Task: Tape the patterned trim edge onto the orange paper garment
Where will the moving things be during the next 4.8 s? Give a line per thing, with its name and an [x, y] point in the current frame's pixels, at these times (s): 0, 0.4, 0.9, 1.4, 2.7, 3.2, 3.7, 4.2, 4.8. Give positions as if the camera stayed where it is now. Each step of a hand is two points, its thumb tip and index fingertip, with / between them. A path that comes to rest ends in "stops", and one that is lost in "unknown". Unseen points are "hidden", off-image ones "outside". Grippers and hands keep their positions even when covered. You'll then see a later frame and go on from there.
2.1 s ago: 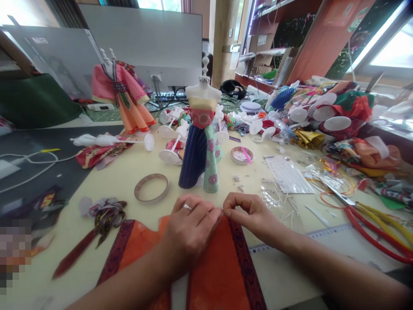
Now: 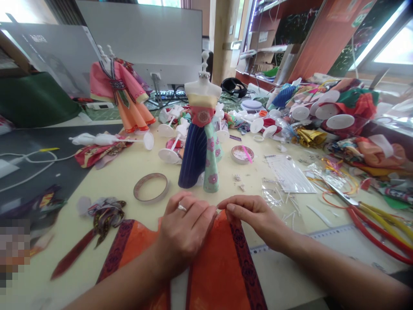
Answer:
left hand: [211, 214]/[216, 209] [211, 211]/[215, 209] [217, 212]/[217, 218] [217, 214]/[217, 220] [219, 211]/[216, 222] stops
right hand: [226, 205]/[219, 210] [229, 205]/[219, 204] [235, 232]/[230, 237] [235, 236]/[235, 241] [232, 226]/[232, 231] [231, 224]/[227, 225] [230, 223]/[223, 222] [230, 225]/[227, 227] [228, 227]/[223, 225]

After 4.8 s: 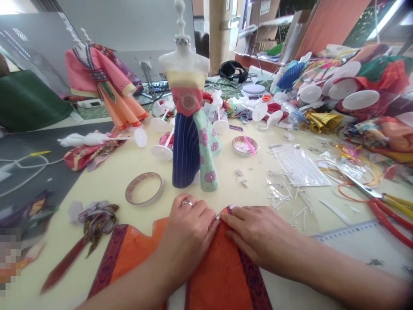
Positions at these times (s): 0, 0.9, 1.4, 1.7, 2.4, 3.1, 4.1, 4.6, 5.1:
left hand: [216, 215]/[213, 222] [215, 216]/[216, 223] [212, 226]/[217, 221] [215, 230]/[219, 221] [220, 239]/[215, 231] [220, 240]/[215, 228] [114, 264]/[130, 243] [99, 251]/[113, 236] [55, 224]/[76, 212]
right hand: [230, 229]/[225, 226] [231, 230]/[225, 226] [230, 229]/[227, 229] [230, 229]/[228, 229] [226, 213]/[228, 218] [226, 212]/[227, 216] [237, 205]/[231, 205] [231, 277]/[220, 272] [239, 270]/[226, 265]

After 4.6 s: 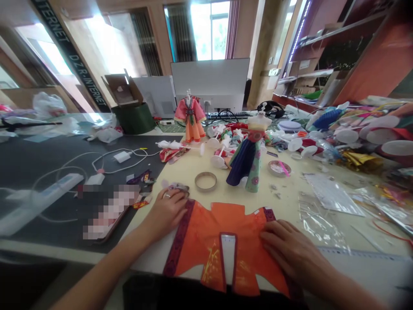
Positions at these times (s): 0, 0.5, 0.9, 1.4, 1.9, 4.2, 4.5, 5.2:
roll of double-sided tape: [206, 181] [206, 181] [208, 180] [209, 176] [220, 189] [197, 172] [203, 176] [206, 189]
scissors with red and yellow handles: [400, 224] [400, 224] [400, 224] [400, 224] [400, 224] hidden hidden [240, 204]
left hand: [185, 207]/[189, 202] [175, 183]/[178, 181] [214, 190]/[212, 189] [212, 182]/[214, 180] [225, 206]/[231, 198] [197, 173]/[195, 171] [201, 175]/[199, 175] [207, 179]/[206, 186]
right hand: [268, 242]/[259, 241] [273, 244]/[263, 240] [277, 242]/[267, 241] [279, 237]/[268, 233] [245, 201]/[238, 192] unknown

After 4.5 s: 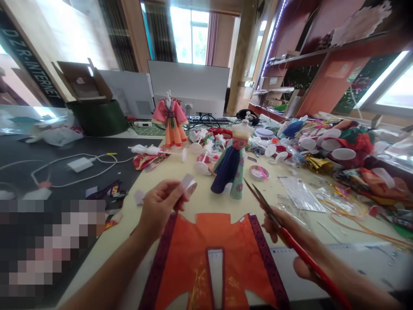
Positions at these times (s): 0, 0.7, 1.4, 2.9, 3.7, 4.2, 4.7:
roll of double-sided tape: [187, 186] [189, 199] [193, 199] [191, 194] [188, 194] stops
scissors with red and yellow handles: hidden [225, 213] [225, 215] [231, 204] [225, 214] stops
left hand: [186, 187]/[182, 186] [192, 191]/[191, 198] [197, 195]/[195, 201] [191, 193]/[191, 199] stops

